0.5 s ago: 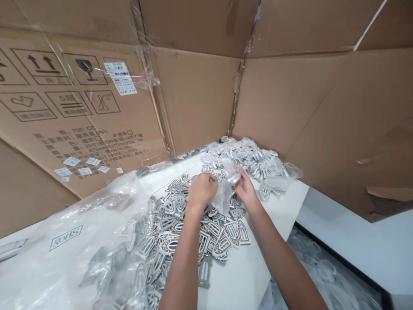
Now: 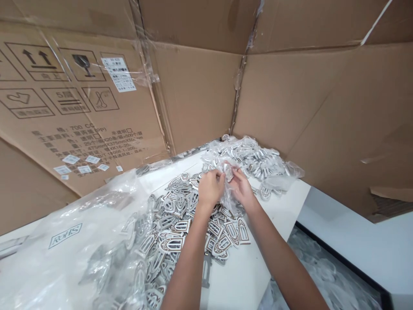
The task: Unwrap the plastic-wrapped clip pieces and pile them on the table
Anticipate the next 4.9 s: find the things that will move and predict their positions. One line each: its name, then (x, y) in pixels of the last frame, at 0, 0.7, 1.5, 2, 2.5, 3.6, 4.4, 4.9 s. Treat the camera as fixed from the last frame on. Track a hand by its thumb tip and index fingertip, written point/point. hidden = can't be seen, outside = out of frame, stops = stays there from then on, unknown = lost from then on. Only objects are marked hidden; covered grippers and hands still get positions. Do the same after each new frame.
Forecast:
translucent plastic wrapper: (227, 198) (217, 175) hidden hidden hidden hidden hidden hidden
silver clip piece: hidden hidden (243, 176) (243, 175) (243, 175) (230, 174) (225, 175) hidden
translucent plastic wrapper: hidden hidden hidden hidden (243, 172) (229, 173) (224, 173) (209, 154)
left hand: (224, 174)/(226, 180) (211, 163)/(217, 168) (306, 238)/(304, 233) (268, 205)/(266, 195) (247, 173)/(242, 164) (227, 172)/(226, 169) (225, 174)/(224, 176) (212, 156)/(212, 160)
right hand: (232, 169)/(230, 166) (224, 174)/(221, 172) (240, 173)/(240, 174) unknown

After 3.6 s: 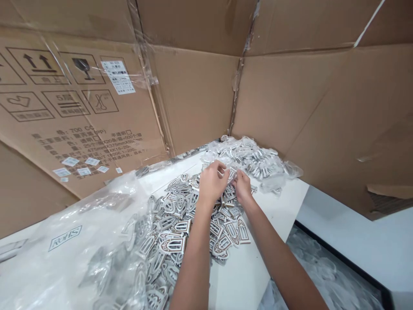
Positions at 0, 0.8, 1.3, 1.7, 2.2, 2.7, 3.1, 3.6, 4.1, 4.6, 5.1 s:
translucent plastic wrapper: (228, 173) (223, 173) (209, 155) (224, 188) (228, 190) (228, 193) (225, 185) (219, 168) outside hidden hidden
silver clip piece: hidden hidden (265, 181) (240, 177) (235, 179) (242, 179) (237, 178) hidden hidden hidden hidden
silver clip piece: hidden hidden hidden hidden hidden hidden hidden hidden (246, 177) (232, 177) (233, 179)
left hand: (227, 172)/(225, 169) (225, 174)/(224, 176) (212, 157)/(211, 161) (224, 170)/(223, 174) (226, 164)/(223, 175) (235, 177)/(236, 174) (225, 166)/(224, 169) (208, 158)/(210, 162) (300, 213)/(294, 196) (231, 179)/(232, 174) (229, 174)/(230, 177)
right hand: (236, 168)/(234, 173) (228, 172)/(227, 168) (262, 183)/(266, 177) (246, 172)/(245, 174) (234, 181)/(234, 179) (246, 175)/(243, 173) (247, 173)/(243, 175) (262, 185)/(266, 180) (249, 175)/(251, 174) (236, 179)/(239, 176) (237, 179)/(242, 176)

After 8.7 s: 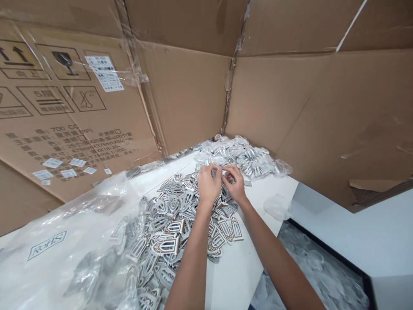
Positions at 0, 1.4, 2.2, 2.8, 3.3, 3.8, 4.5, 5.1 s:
translucent plastic wrapper: (223, 172) (277, 169) (285, 186) stops
silver clip piece: hidden hidden (243, 173) (227, 170) (221, 169) (232, 168) (230, 172) hidden
left hand: (219, 168)/(221, 171) (225, 173)/(224, 172) (230, 178)/(229, 179) (224, 171)/(224, 169) (214, 168)/(217, 174) (217, 166)/(219, 171) (216, 166)/(217, 170) (215, 169)/(217, 170)
right hand: (222, 175)/(222, 169) (263, 173)/(268, 170) (247, 165)/(248, 166) (236, 168)/(234, 169) (224, 170)/(225, 173) (237, 164)/(237, 168) (235, 165)/(239, 168) (238, 165)/(241, 167)

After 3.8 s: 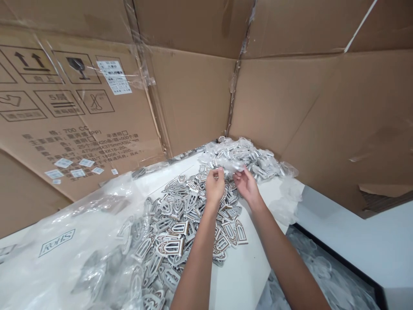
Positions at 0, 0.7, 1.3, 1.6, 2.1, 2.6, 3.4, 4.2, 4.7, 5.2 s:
translucent plastic wrapper: (232, 168) (232, 173) (234, 172) (262, 198) (326, 256) hidden hidden hidden hidden hidden
plastic-wrapped clip piece: hidden hidden hidden hidden (288, 170) (283, 173) (273, 188) (244, 185) (223, 173) hidden
plastic-wrapped clip piece: hidden hidden hidden hidden hidden hidden hidden hidden (261, 172) (259, 180)
left hand: (221, 168)/(223, 173) (220, 168)/(221, 172) (219, 170)/(221, 172) (220, 171)/(223, 172) (224, 171)/(224, 171) (223, 171)/(223, 171) (248, 187)/(243, 180) (242, 182)/(242, 184) (220, 167)/(220, 170) (223, 183)/(223, 180)

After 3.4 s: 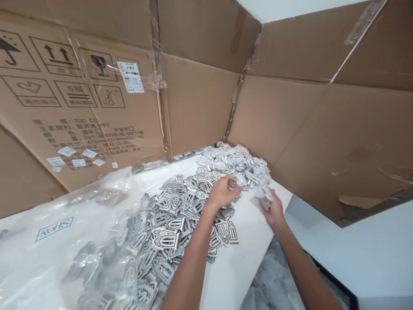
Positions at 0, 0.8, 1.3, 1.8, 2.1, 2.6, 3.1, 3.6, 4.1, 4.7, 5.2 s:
plastic-wrapped clip piece: (265, 195) (239, 189) (221, 176) hidden hidden hidden hidden hidden hidden hidden hidden
plastic-wrapped clip piece: hidden hidden (255, 179) (252, 186) (244, 184) (241, 189) (237, 189) (238, 188) (238, 181) hidden hidden
plastic-wrapped clip piece: hidden hidden hidden hidden hidden hidden hidden hidden hidden (239, 180) (228, 185)
left hand: (243, 190)/(238, 184) (238, 186)/(238, 187) (218, 170)/(218, 172) (219, 185)/(220, 183) (218, 177)/(221, 179) (221, 163)/(223, 166) (238, 193)/(240, 188) (240, 190)/(237, 189) (232, 173)/(231, 176) (232, 186)/(231, 187) (221, 187)/(220, 188)
right hand: (271, 188)/(269, 196) (250, 192)/(248, 188) (251, 179)/(255, 177) (259, 179)/(256, 183) (246, 183)/(249, 185) (241, 185)/(241, 185) (236, 188)/(237, 189) (243, 186)/(241, 188) (245, 182)/(245, 179) (243, 180)/(245, 180) (235, 184)/(235, 183)

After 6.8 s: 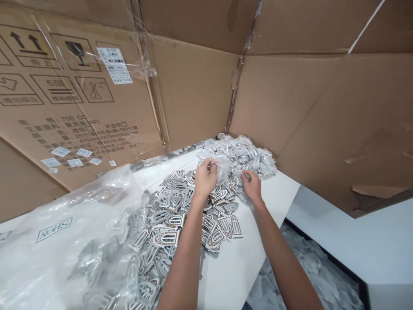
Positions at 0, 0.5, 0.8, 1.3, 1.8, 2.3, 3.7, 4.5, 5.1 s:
plastic-wrapped clip piece: (246, 176) (238, 173) (241, 177) (235, 173) (225, 173) (227, 171) hidden hidden hidden
left hand: (213, 165)/(216, 163) (218, 171)/(226, 172) (236, 175)/(235, 180) (230, 168)/(232, 172) (224, 159)/(225, 165) (219, 156)/(223, 161) (238, 162)/(238, 161) (260, 217)/(253, 205) (246, 197)/(242, 190)
right hand: (243, 174)/(243, 172) (246, 170)/(249, 170) (240, 173)/(241, 171) (242, 170)/(242, 168) (227, 184)/(231, 168) (234, 174)/(234, 178) (243, 174)/(244, 170) (256, 173)/(265, 168) (268, 167)/(262, 170)

